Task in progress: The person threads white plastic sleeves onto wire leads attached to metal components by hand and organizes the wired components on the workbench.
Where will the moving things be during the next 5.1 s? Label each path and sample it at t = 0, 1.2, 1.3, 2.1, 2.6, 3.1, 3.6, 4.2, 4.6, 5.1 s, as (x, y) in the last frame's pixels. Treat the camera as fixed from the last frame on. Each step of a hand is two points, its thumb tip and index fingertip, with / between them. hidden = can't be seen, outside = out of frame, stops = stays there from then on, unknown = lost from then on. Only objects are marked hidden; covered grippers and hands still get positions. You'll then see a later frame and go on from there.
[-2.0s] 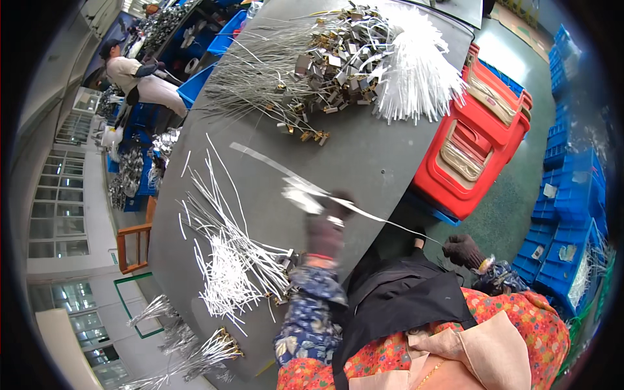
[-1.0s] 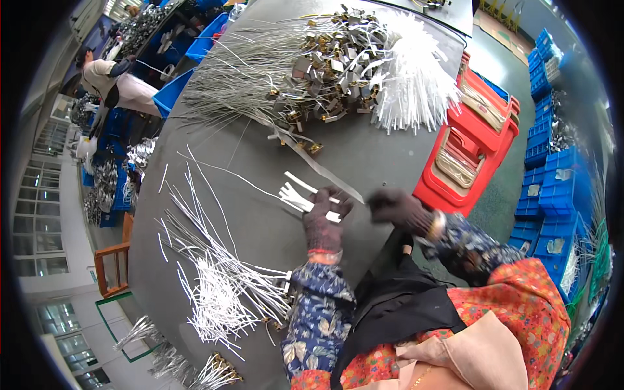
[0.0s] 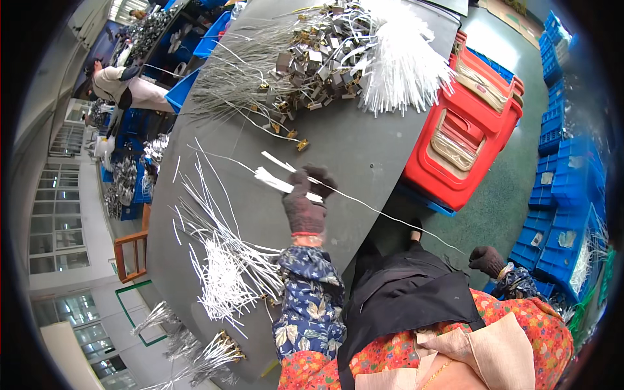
wire lead with metal component: (363, 204) (300, 199) (266, 185) (255, 165) (255, 165) (255, 165) hidden hidden hidden hidden
wire lead with metal component: hidden hidden hidden (306, 170) (357, 201) (332, 198) (256, 168) hidden hidden hidden
wire lead with metal component: (249, 119) (249, 119) (249, 119) (249, 119) (249, 119) (249, 119) (249, 119) (284, 164) (344, 198) (344, 198)
small bunch of white sleeves: (283, 182) (251, 200) (289, 194) (281, 185) (228, 181) (304, 201) (260, 194) (272, 181) (233, 179) (209, 174)
left hand: (296, 165)/(304, 163) (293, 186)/(301, 190) (307, 189)/(313, 193) (292, 174)/(301, 169) (240, 166)/(251, 160) (333, 194)/(338, 195) (276, 194)/(283, 201) (287, 177)/(295, 170) (244, 164)/(254, 158) (223, 162)/(236, 155)
right hand: (471, 268)/(472, 261) (427, 236)/(428, 221) (382, 221)/(380, 196) (403, 229)/(405, 229) (465, 260)/(466, 263) (444, 248)/(447, 250) (312, 179)/(322, 162) (374, 224)/(372, 224) (464, 263)/(465, 265) (464, 249)/(465, 249)

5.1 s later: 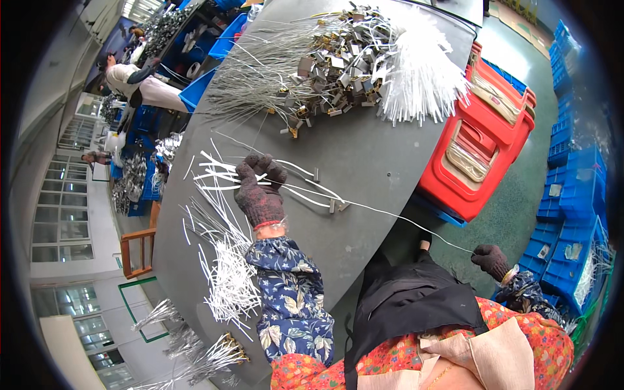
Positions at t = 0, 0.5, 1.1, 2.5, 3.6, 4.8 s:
wire lead with metal component: (363, 206) (346, 202) (278, 192) (264, 175) hidden hidden
wire lead with metal component: hidden hidden hidden (282, 116) (366, 211) (252, 191)
small bunch of white sleeves: (226, 175) (332, 197) (285, 204) (280, 196) (243, 170) (267, 199)
left hand: (241, 164)/(254, 157) (348, 194)/(357, 194) (302, 195)/(313, 198) (295, 195)/(307, 200) (256, 159)/(265, 153) (282, 199)/(297, 199)
right hand: (474, 260)/(475, 259) (456, 266)/(456, 267) (389, 230)/(386, 224) (335, 153)/(332, 141) (468, 276)/(468, 278) (307, 166)/(313, 152)

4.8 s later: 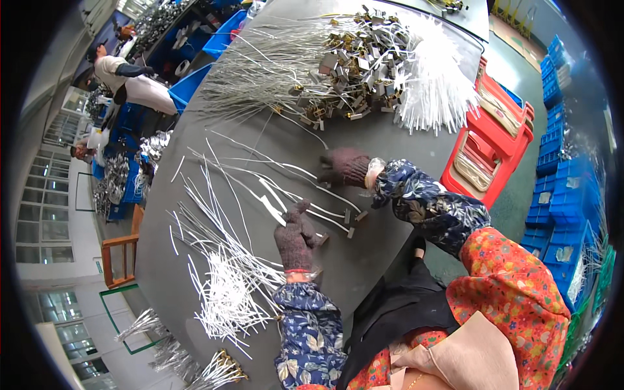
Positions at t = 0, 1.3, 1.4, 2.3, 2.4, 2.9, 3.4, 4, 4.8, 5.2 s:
wire lead with metal component: (288, 119) (368, 238) (367, 240) (286, 194) (279, 191) hidden hidden hidden hidden hidden
wire lead with metal component: hidden hidden hidden hidden hidden (303, 119) (363, 170) (382, 215) (376, 217) (372, 225)
small bunch of white sleeves: (275, 208) (235, 204) (229, 205) (323, 209) (318, 204) (277, 203) (331, 161) (242, 173) (240, 184) (245, 196)
left hand: (294, 208)/(308, 207) (246, 191)/(259, 180) (240, 195)/(254, 184) (343, 214)/(347, 221) (328, 216)/(330, 220) (296, 210)/(302, 211) (354, 165)/(366, 165) (257, 166)/(264, 159) (258, 178)/(267, 173) (263, 192)/(271, 185)
right hand: (320, 172)/(324, 156) (474, 283)/(472, 276) (474, 283)/(473, 275) (386, 240)/(380, 220) (363, 235)/(356, 208) (345, 150)/(345, 141) (463, 264)/(463, 261) (475, 280)/(476, 274) (476, 274)/(477, 267) (477, 275)/(478, 269)

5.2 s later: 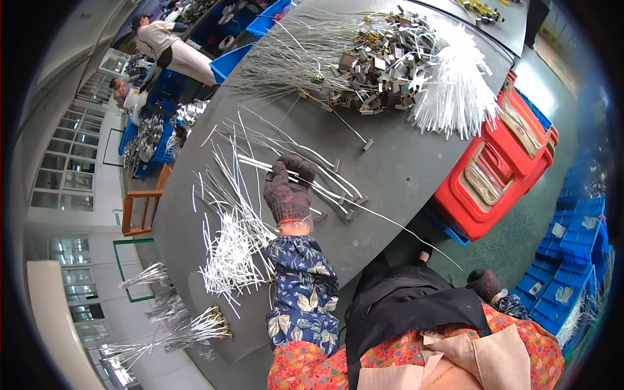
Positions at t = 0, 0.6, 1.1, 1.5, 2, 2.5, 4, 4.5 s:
wire lead with metal component: (369, 211) (363, 218) (365, 199) (293, 178) (294, 168) hidden hidden hidden
wire lead with metal component: (327, 105) (327, 105) (327, 105) (327, 105) (325, 109) (392, 207) (371, 225) (361, 203)
small bunch of white sleeves: (259, 165) (249, 174) (345, 188) (297, 185) (294, 174) (288, 150) (249, 168) hidden
left hand: (276, 163)/(284, 159) (269, 173)/(276, 171) (357, 195)/(364, 198) (313, 183)/(323, 186) (314, 175)/(325, 177) (304, 149)/(314, 147) (266, 172)/(275, 163) (365, 205)/(375, 205)
right hand: (468, 288)/(471, 283) (469, 287)/(473, 280) (461, 281)/(465, 274) (407, 238)/(409, 224) (369, 159)/(373, 149) (470, 297)/(471, 293) (466, 292)/(467, 285) (448, 274)/(448, 267)

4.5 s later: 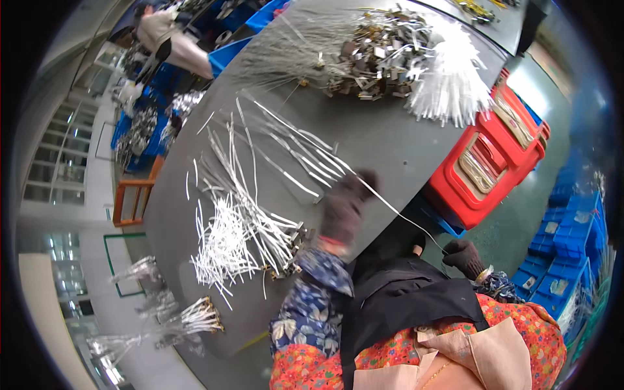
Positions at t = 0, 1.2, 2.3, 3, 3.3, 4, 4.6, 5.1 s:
thick bunch of white sleeves: hidden (227, 216) (195, 261) (186, 266) (168, 260) (241, 287) (245, 305) (232, 297)
left hand: (365, 182)/(374, 183) (231, 229)/(211, 210) (202, 251)/(193, 246) (187, 259)/(189, 254) (163, 254)/(169, 251) (250, 295)/(254, 289) (249, 303)/(257, 294) (232, 290)/(227, 278)
right hand: (445, 260)/(445, 254) (279, 255)/(260, 253) (300, 251)/(291, 239) (202, 246)/(201, 257) (232, 269)/(233, 256) (206, 251)/(210, 252) (228, 297)/(222, 292) (221, 264)/(220, 265)

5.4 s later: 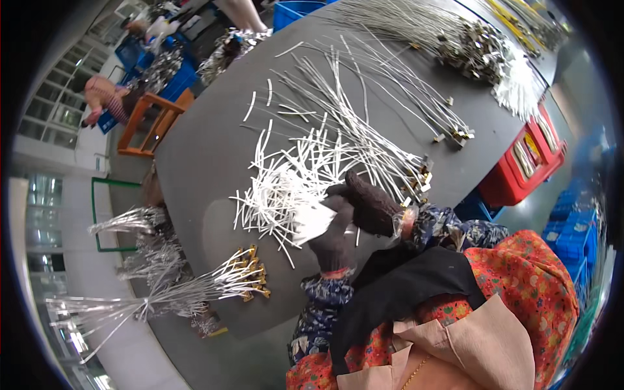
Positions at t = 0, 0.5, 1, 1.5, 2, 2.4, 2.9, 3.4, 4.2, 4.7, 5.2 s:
wire lead with metal component: hidden hidden hidden hidden hidden (459, 60) (461, 65) (471, 76) (461, 78) stops
wire lead with metal component: hidden hidden hidden hidden hidden hidden hidden hidden (466, 71) (479, 137) (483, 144)
thick bunch of white sleeves: (312, 221) (308, 179) (294, 198) (337, 231) (359, 232) (390, 134) (409, 131) (444, 126) (446, 105) (443, 83) (399, 35)
left hand: (348, 211)/(338, 199) (318, 183)/(315, 176) (308, 189)/(311, 190) (362, 225)/(363, 225) (385, 225)/(391, 231) (415, 146)/(413, 153) (431, 148)/(427, 158) (459, 136)/(454, 144) (458, 110)/(460, 119) (452, 85)/(455, 90) (410, 37)/(415, 44)
right hand: (354, 179)/(333, 195) (406, 202)/(397, 207) (468, 164)/(466, 167) (471, 90)/(470, 94) (462, 79)/(461, 82) (477, 107)/(482, 112) (479, 108)/(477, 111) (482, 120)/(479, 127) (486, 124)/(480, 132) (513, 238)/(512, 241) (510, 238)/(511, 242)

